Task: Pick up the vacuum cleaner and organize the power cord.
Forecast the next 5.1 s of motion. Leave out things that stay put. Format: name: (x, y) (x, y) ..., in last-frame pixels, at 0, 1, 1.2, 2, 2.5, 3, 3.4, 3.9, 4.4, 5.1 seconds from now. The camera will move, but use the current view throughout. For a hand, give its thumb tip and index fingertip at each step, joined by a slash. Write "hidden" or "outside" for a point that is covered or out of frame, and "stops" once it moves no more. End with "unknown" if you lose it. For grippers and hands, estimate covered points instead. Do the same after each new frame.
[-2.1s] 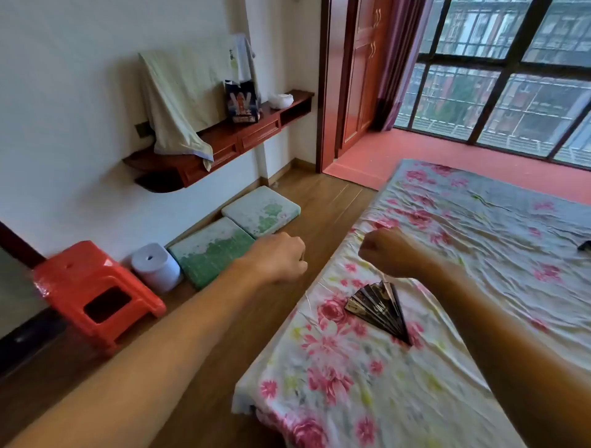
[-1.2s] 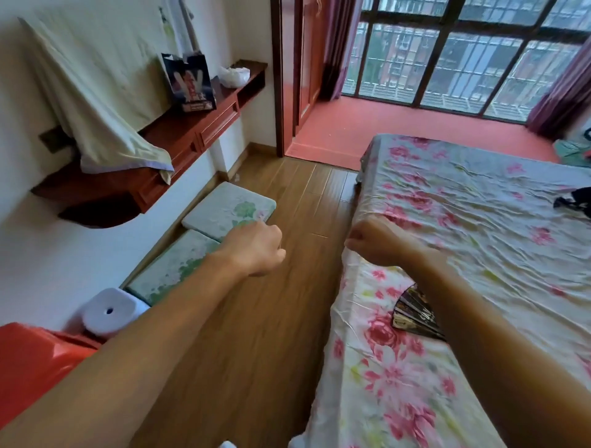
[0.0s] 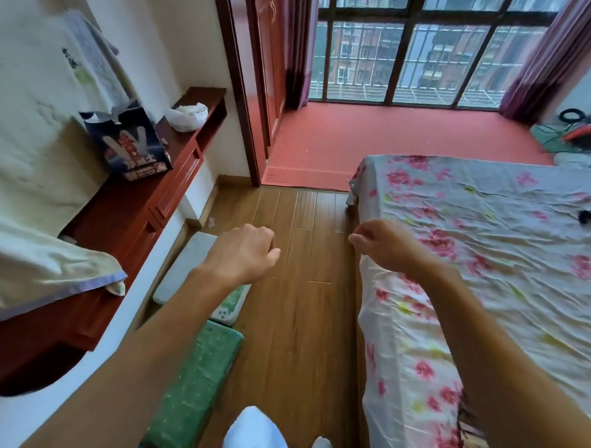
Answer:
left hand: (277, 242)/(268, 251) (296, 91)/(290, 96) (309, 68)/(304, 73) (327, 28)/(323, 32) (350, 20)/(347, 24) (374, 10)/(371, 14) (395, 9)/(392, 13) (422, 6)/(420, 10) outside/(456, 1) outside
right hand: (350, 233)/(352, 242) (336, 90)/(341, 98) (342, 73)/(347, 82) (354, 31)/(359, 38) (370, 25)/(372, 31) (393, 16)/(394, 23) (413, 15)/(414, 21) (432, 12)/(431, 17) (472, 6)/(471, 11) outside

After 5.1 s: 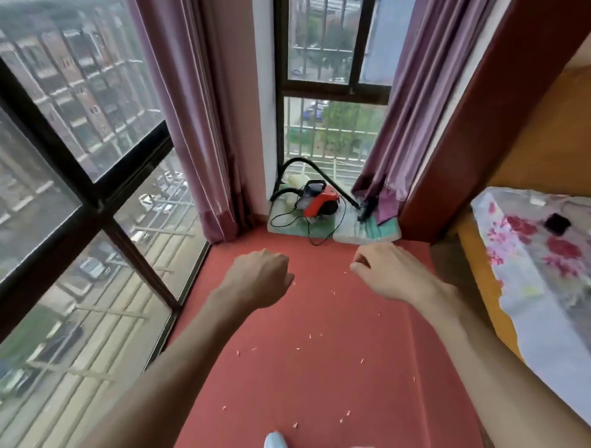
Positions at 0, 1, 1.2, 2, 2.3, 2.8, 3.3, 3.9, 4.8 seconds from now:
black power cord with plug: (311, 237) (311, 237) (311, 237) (311, 237) (311, 237) (311, 237) (311, 237) (306, 221) (298, 203)
left hand: (292, 271)/(276, 273) (289, 136)/(281, 139) (290, 128)/(284, 132) (306, 118)/(302, 120) (310, 123)/(308, 127) (297, 159)/(296, 162) (290, 189)/(291, 192) (292, 192)/(293, 195) (305, 168)/(310, 172)
right hand: (353, 262)/(355, 268) (327, 140)/(327, 144) (325, 134)/(324, 139) (333, 122)/(333, 127) (331, 128)/(332, 132) (309, 163)/(308, 166) (301, 196)/(297, 194) (306, 194)/(305, 197) (306, 174)/(302, 172)

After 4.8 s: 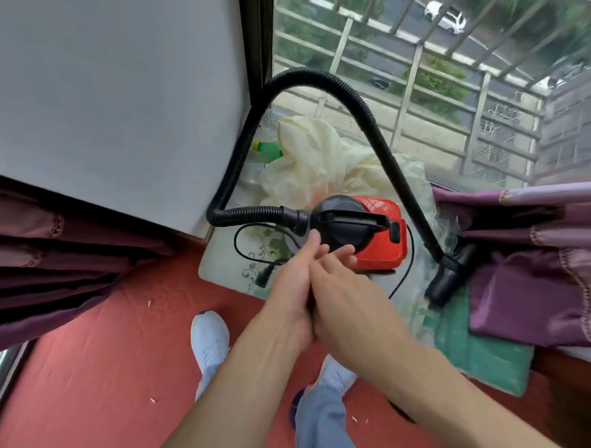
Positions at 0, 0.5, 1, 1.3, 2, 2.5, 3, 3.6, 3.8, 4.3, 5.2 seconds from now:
black power cord with plug: (277, 261) (245, 261) (252, 228) (305, 259) (274, 348) (331, 394) (342, 310) (289, 186) (310, 207) (320, 232) (359, 231)
left hand: (322, 225)/(342, 248) (264, 298)/(246, 339) (219, 305)/(201, 303) (281, 312)/(255, 342) (255, 303)/(228, 358) (324, 314)/(351, 349) (353, 202)/(391, 235) (348, 170)/(353, 194) (361, 191)/(358, 206) (361, 210)/(362, 220) (364, 203)/(364, 209)
right hand: (315, 285)/(300, 247) (304, 277)/(303, 226) (264, 232)/(250, 248) (269, 242)/(258, 258) (323, 340)/(321, 336) (430, 389)/(405, 381) (459, 312)/(451, 324) (391, 194)/(384, 210) (379, 186)/(376, 184) (372, 221)/(359, 215) (377, 181)/(381, 168)

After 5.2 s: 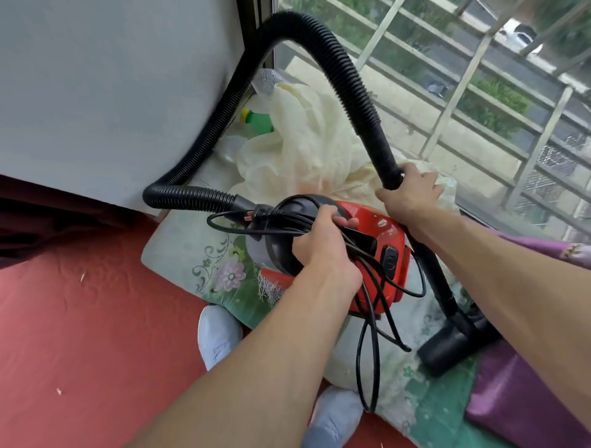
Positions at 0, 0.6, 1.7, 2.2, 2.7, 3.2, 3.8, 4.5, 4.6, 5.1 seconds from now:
red and black vacuum cleaner: (346, 254) (375, 353) hidden hidden hidden hidden hidden hidden hidden hidden
black power cord with plug: (351, 249) (311, 298) hidden hidden hidden hidden hidden hidden hidden hidden
left hand: (348, 216)/(343, 225) (393, 316)/(366, 316) unknown
right hand: (381, 190)/(391, 172) (459, 239)/(494, 217) unknown

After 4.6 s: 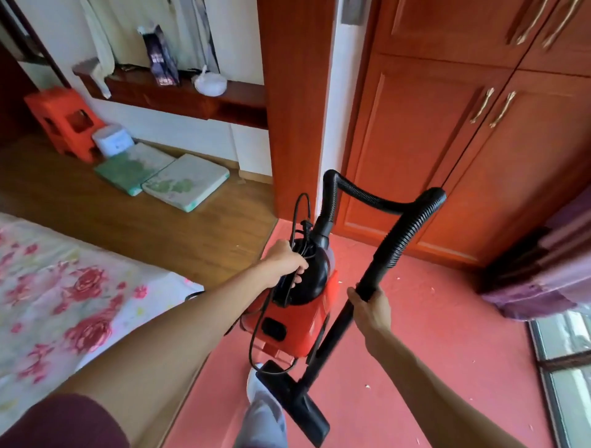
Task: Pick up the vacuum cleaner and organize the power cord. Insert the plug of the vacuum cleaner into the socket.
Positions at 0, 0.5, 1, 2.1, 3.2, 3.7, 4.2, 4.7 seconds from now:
red and black vacuum cleaner: (294, 301) (303, 244) (328, 217) (343, 258) (340, 272) stops
black power cord with plug: (298, 240) (321, 203) (355, 187) (338, 238) (362, 217) (329, 195) (324, 156) (303, 111)
left hand: (302, 269)/(302, 263) (310, 217)/(313, 214) (341, 190)/(348, 190) (344, 253)/(349, 254) (356, 218)/(351, 217) (314, 195)/(315, 194) (324, 161)/(323, 157) (327, 97)/(330, 102)
right hand: (350, 289)/(357, 288) (336, 243)/(339, 251) (353, 226)/(353, 230) (335, 268)/(332, 272) (358, 229)/(359, 230) (327, 193)/(331, 190) (331, 159)/(329, 168) (328, 85)/(332, 90)

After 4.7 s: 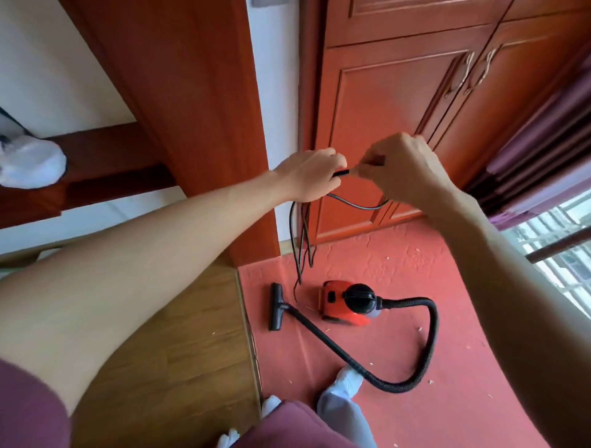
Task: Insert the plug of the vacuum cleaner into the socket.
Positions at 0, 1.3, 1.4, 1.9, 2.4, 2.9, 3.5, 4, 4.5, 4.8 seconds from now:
black power cord with plug: (307, 212) (345, 146) (342, 147) (325, 140) (324, 144) (320, 143) (350, 105) (355, 70) (281, 62) (260, 81)
left hand: (334, 171)/(334, 172) (330, 168)/(325, 180) (333, 165)/(319, 179) (322, 126)/(311, 115) (333, 125)/(315, 120) (334, 106)/(322, 112) (299, 139)/(293, 140) (347, 101)/(357, 105) (292, 62)/(283, 84) (280, 46)/(273, 70)
right hand: (352, 165)/(358, 168) outside outside (342, 95)/(336, 104) (330, 126)/(323, 135) (317, 112)/(316, 130) outside/(399, 22) outside outside outside

